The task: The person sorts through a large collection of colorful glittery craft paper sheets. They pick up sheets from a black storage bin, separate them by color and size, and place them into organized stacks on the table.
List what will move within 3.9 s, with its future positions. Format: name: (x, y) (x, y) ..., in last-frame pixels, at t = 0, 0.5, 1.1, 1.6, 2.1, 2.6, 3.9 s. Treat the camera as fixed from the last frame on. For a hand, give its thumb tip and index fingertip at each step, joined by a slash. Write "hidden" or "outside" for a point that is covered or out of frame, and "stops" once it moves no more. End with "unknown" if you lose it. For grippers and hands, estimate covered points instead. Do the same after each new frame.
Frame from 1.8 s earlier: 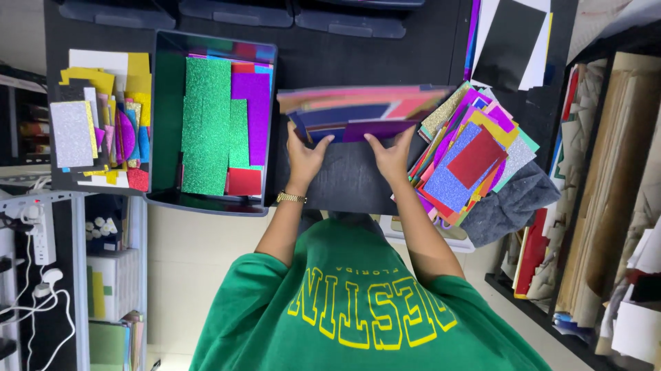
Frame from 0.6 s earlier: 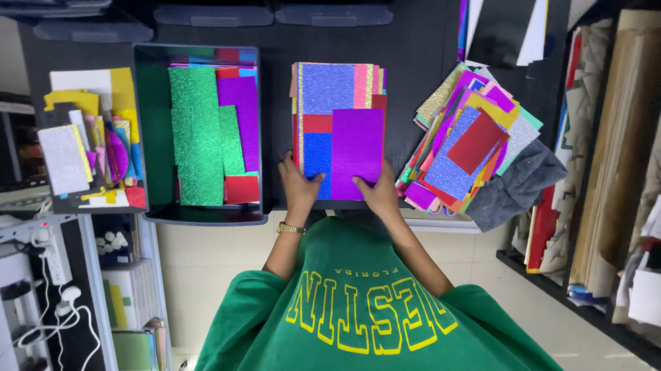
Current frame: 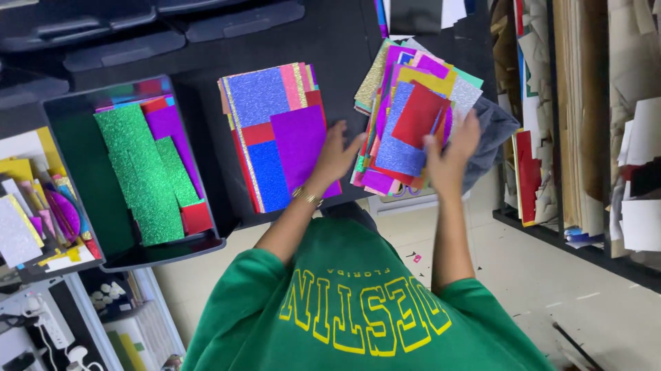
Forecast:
pile of mixed colorful paper offcuts: (410, 122) (414, 119) (365, 116) (278, 137) (278, 136) (275, 137) (255, 151)
left hand: (367, 135)/(346, 124) (420, 131)/(389, 121) (362, 136)/(342, 122) (269, 150)/(256, 147) (260, 163)/(231, 148) (248, 148)/(232, 132) outside
right hand: (427, 134)/(460, 110) (406, 134)/(415, 108) (358, 140)/(362, 110) (271, 155)/(266, 130) (275, 152)/(271, 126) (304, 129)/(313, 106) (159, 152)/(153, 140)

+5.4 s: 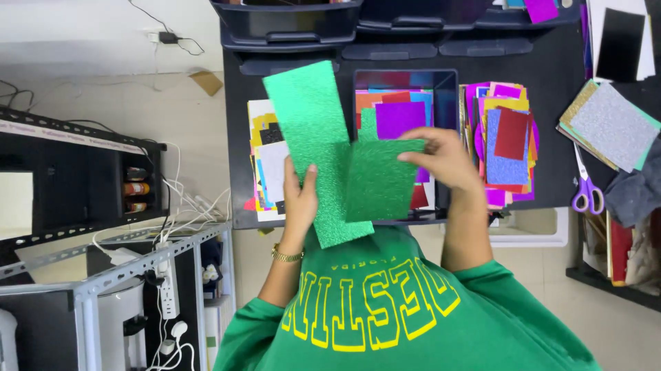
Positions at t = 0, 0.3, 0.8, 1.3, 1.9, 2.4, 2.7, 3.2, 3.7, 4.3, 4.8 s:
long green glitter strip: (318, 155) (350, 157) (378, 144) (431, 118) (297, 154) (217, 163) (238, 134) (348, 161) (337, 150) (284, 135) (332, 115)
small green glitter sheet: (382, 180) (351, 209) (373, 201) (531, 140) (511, 150) (505, 151) stops
rectangular purple glitter sheet: (401, 129) (401, 129) (401, 129) (401, 129) (401, 129) (396, 146) (428, 118) (381, 197) (346, 218) (312, 205) (341, 193)
large green glitter sheet: (368, 126) (368, 126) (368, 126) (368, 126) (368, 126) (368, 126) (368, 126) (368, 126) (368, 126) (390, 144) (468, 74)
left hand: (312, 169)/(292, 152) (343, 180)/(321, 161) (367, 181)/(346, 154) (426, 155)/(398, 134) (337, 174)/(300, 183) (271, 188)/(214, 197) (277, 170)/(214, 159) (325, 185)/(321, 163) (332, 216)/(317, 188) (305, 214)/(281, 192) (322, 194)/(311, 168)
right hand: (400, 160)/(400, 136) (366, 182)/(365, 162) (402, 185)/(404, 142) (565, 139)/(589, 122) (516, 114)/(521, 103) (408, 134)/(411, 94) (463, 111)/(460, 100) (414, 167)/(405, 149) (361, 178)/(357, 157) (408, 131)/(413, 107) (529, 90)/(541, 81)

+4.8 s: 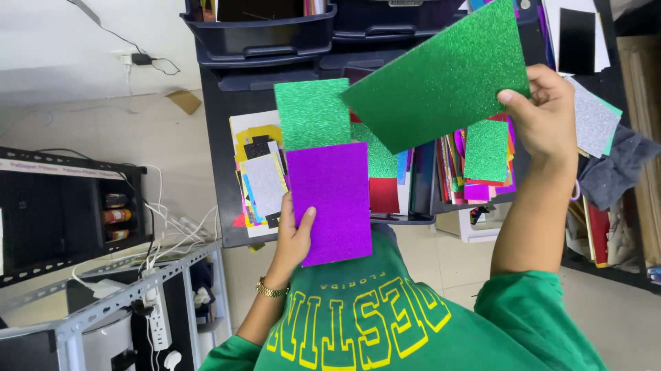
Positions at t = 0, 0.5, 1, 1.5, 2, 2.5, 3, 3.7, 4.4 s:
long green glitter strip: (315, 129) (336, 131) (329, 129) (338, 130) (274, 154) (256, 157) (264, 147) (272, 135) (307, 137)
rectangular purple glitter sheet: (330, 204) (342, 156) (339, 150) (340, 156) (295, 176) (279, 179) (288, 172) (292, 159) (323, 165)
large green glitter sheet: (442, 80) (357, 215) (359, 207) (356, 209) (319, 224) (308, 223) (316, 218) (318, 208) hidden
large green glitter sheet: (374, 155) (374, 155) (374, 155) (374, 155) (374, 155) (357, 137) (355, 141) (360, 157) (334, 228)
left hand: (312, 207)/(299, 182) (305, 213)/(306, 195) (319, 217)/(309, 195) (335, 227)/(318, 195) (307, 244)/(277, 226) (295, 242)/(265, 224) (297, 235)/(268, 221) (289, 221)/(272, 206) (320, 232)/(297, 207)
right hand: (500, 93)/(510, 83) (386, 183)/(372, 164) (379, 172)/(369, 151) (371, 176)/(360, 152) (385, 117)/(389, 93) (374, 156)/(383, 126) (374, 156)/(383, 122) (439, 135)/(435, 115) (504, 194)/(408, 146)

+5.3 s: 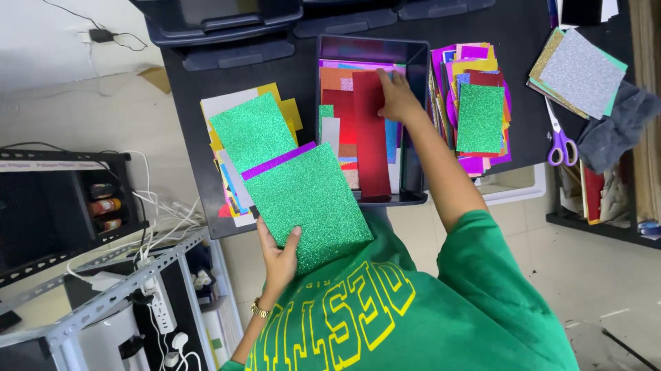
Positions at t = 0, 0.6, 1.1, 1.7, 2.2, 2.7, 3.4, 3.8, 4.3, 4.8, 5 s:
long green glitter strip: (253, 134) (240, 135) (288, 119) (288, 124) (281, 135) (247, 146) (256, 130) (258, 113) (251, 85) (263, 111) (298, 106)
rectangular purple glitter sheet: (279, 160) (267, 160) (303, 148) (304, 152) (300, 162) (270, 170) (280, 157) (282, 142) (277, 117) (283, 143) (316, 143)
large green glitter sheet: (309, 208) (296, 208) (302, 220) hidden hidden hidden hidden hidden hidden hidden hidden
sky blue glitter sheet: (393, 134) (386, 108) (334, 234) (294, 254) (320, 224) (299, 219) (304, 220) (307, 211) (261, 210) (250, 212) (282, 194)
periwinkle blue glitter sheet: hidden hidden (370, 133) (370, 133) (370, 133) (381, 136) (385, 133) (496, 75) (287, 315) (285, 297) (335, 240)
square purple glitter sheet: hidden hidden hidden hidden hidden hidden hidden hidden (431, 182) (415, 206) (420, 215)
black sheet: hidden hidden hidden hidden hidden hidden hidden hidden hidden (446, 168) (458, 197)
long red foil strip: (371, 134) (347, 143) stops
left hand: (296, 230)/(259, 218) (287, 228)/(254, 215) (281, 222)/(278, 201) (290, 222)/(289, 196) (308, 237)/(281, 209) (291, 239)/(263, 217) (297, 229)/(271, 203) (296, 219)/(260, 196) (271, 200)/(257, 180) (296, 224)/(272, 192) (316, 224)/(291, 187)
right hand: (377, 116)/(378, 69) (411, 87)/(407, 68) (432, 140)/(426, 123) (350, 168)/(336, 155) (380, 107)/(387, 71) (379, 120)/(380, 59) (423, 73)/(415, 67) (600, 24)/(620, 4) (412, 140)/(413, 116) (428, 172)/(419, 146) (432, 183)/(437, 171)

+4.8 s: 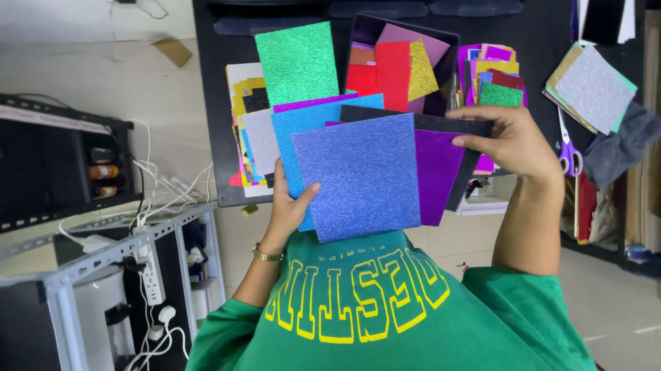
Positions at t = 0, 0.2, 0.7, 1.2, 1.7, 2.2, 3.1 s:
long green glitter strip: (299, 65) (333, 66) (347, 28) outside (408, 20) (397, 17) (308, 39)
rectangular purple glitter sheet: (313, 101) (344, 106) (361, 72) (371, 24) (421, 51) (416, 53) (334, 82)
sky blue glitter sheet: (294, 139) (315, 131) (338, 96) (377, 37) (418, 70) (414, 73) (349, 87)
periwinkle blue glitter sheet: (358, 177) (380, 169) (426, 130) (479, 66) (536, 85) (562, 85) (463, 121)
square purple glitter sheet: (437, 175) (442, 184) (459, 166) (470, 74) (517, 97) (537, 88) (370, 152)
black sheet: (465, 149) (473, 179) (515, 179) outside (582, 87) (584, 95) (584, 95)
left hand: (316, 183)/(295, 150) (336, 186)/(314, 148) (355, 157)/(318, 125) (398, 112)/(360, 88) (452, 125)/(405, 109) (445, 133)/(397, 112) (349, 166)/(317, 135)
right hand: (454, 142)/(448, 115) (457, 152)/(464, 141) (557, 158)/(558, 140) outside (643, 63)/outside (572, 71)/(577, 63) (436, 137)/(468, 103)

